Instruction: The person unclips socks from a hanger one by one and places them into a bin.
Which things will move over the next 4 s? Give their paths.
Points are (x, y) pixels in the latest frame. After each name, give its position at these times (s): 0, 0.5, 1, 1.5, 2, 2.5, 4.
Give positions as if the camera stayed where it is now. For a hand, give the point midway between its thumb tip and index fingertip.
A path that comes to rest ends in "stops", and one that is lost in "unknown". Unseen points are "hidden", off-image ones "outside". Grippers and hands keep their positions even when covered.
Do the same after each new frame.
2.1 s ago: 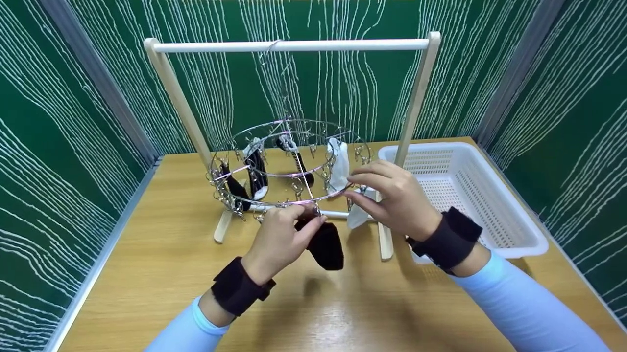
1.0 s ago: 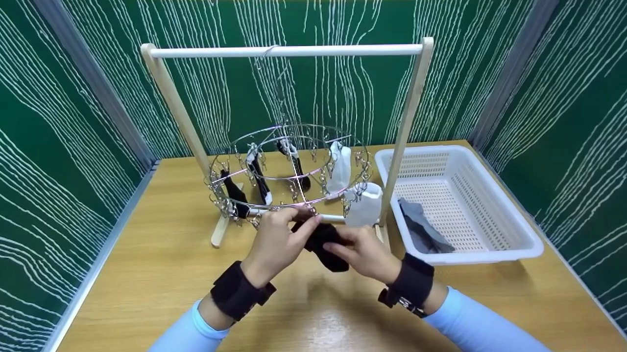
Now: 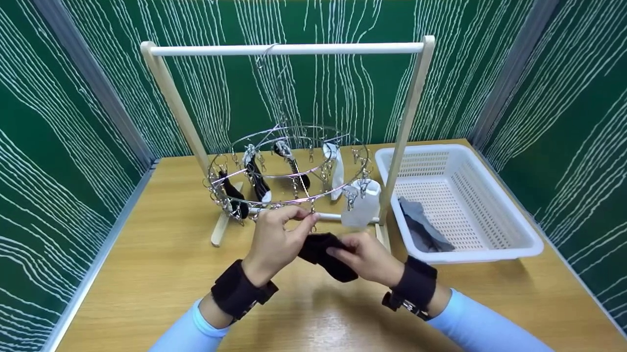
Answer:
black sock: (327, 255) (348, 260) (381, 235) (418, 205) (438, 192) (434, 188) (417, 216)
right hand: (342, 252) (356, 242) (389, 218) (429, 190) (446, 179) (455, 182) (427, 213)

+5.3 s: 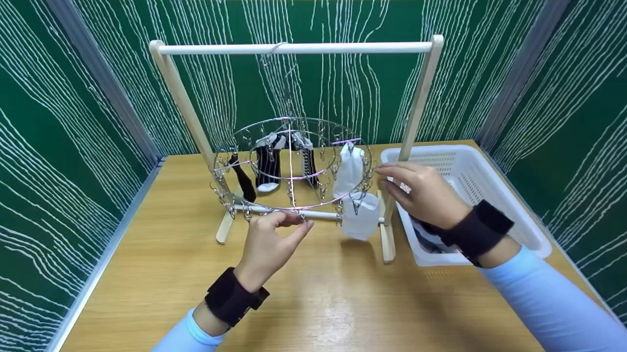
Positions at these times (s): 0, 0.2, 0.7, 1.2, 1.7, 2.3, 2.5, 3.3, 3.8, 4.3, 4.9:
left hand: (320, 220) (319, 223) (318, 224) (309, 226) (307, 218) (329, 202) (321, 200) (290, 201) (316, 216) (326, 212) (335, 220)
right hand: (391, 177) (384, 172) (376, 176) (376, 180) (371, 186) (361, 191) (356, 193) (357, 192) (350, 195) stops

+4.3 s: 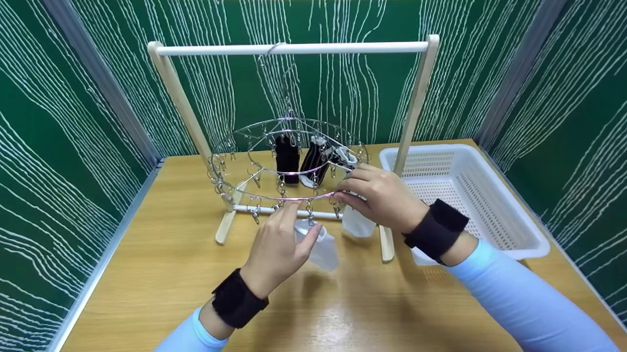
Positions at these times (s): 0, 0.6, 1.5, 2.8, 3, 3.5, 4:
white sock: (322, 248) (322, 248) (322, 248) (326, 252) (326, 255) (333, 259) (358, 251)
left hand: (324, 212) (334, 219) stops
right hand: (347, 194) (351, 196) (366, 213) (342, 242) (343, 243) (350, 248) (376, 238)

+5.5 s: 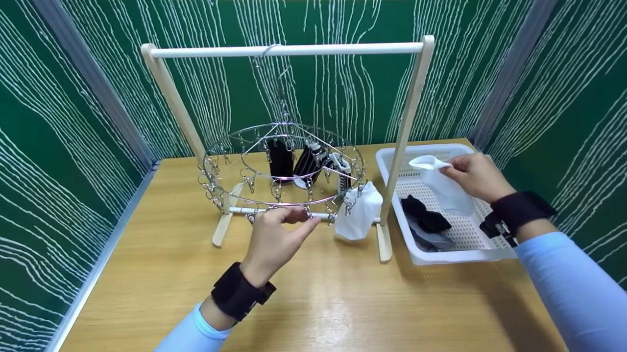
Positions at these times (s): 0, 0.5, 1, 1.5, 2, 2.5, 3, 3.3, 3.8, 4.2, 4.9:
round metal clip hanger: (283, 166) (284, 165) (283, 166) (282, 165) (280, 165) (279, 163) (279, 163) (277, 164) (279, 164) (282, 163) (294, 159)
white sock: (445, 187) (439, 197) (437, 220) (443, 222) (433, 207) stops
left hand: (327, 215) (327, 216) (326, 216) (324, 216) (316, 216) (302, 214) (299, 215) (296, 217) (294, 220) (310, 206) (285, 204)
right hand: (453, 171) (456, 188) (440, 206) (436, 208) (418, 198) (384, 189) (363, 180) (362, 187) (360, 192) (356, 193) (354, 194)

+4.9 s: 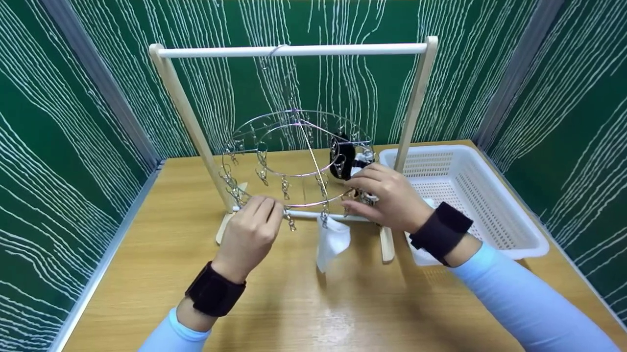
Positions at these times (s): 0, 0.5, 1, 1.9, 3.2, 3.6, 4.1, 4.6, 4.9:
round metal clip hanger: (297, 159) (299, 158) (299, 158) (300, 158) (288, 161) (284, 162) stops
white sock: (331, 242) (331, 242) (331, 242) (331, 242) (331, 242) (332, 244) (335, 245) (339, 250) (347, 253)
left hand: (288, 203) (286, 200) (314, 215) (337, 220) stops
right hand: (356, 194) (360, 192) (357, 194) (358, 196) (369, 207) (354, 231) (353, 233) (354, 238) (361, 240)

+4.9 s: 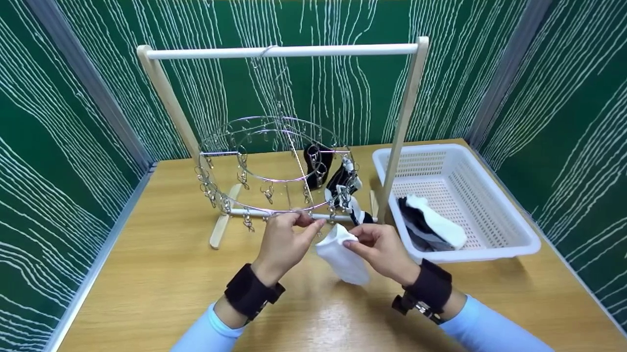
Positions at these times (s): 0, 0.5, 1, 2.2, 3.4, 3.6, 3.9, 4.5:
white sock: (342, 255) (366, 238) (396, 214) (447, 188) (432, 215) (438, 218) stops
right hand: (356, 241) (380, 224) (413, 196) (451, 167) (430, 208) (428, 199) (430, 185) (412, 172)

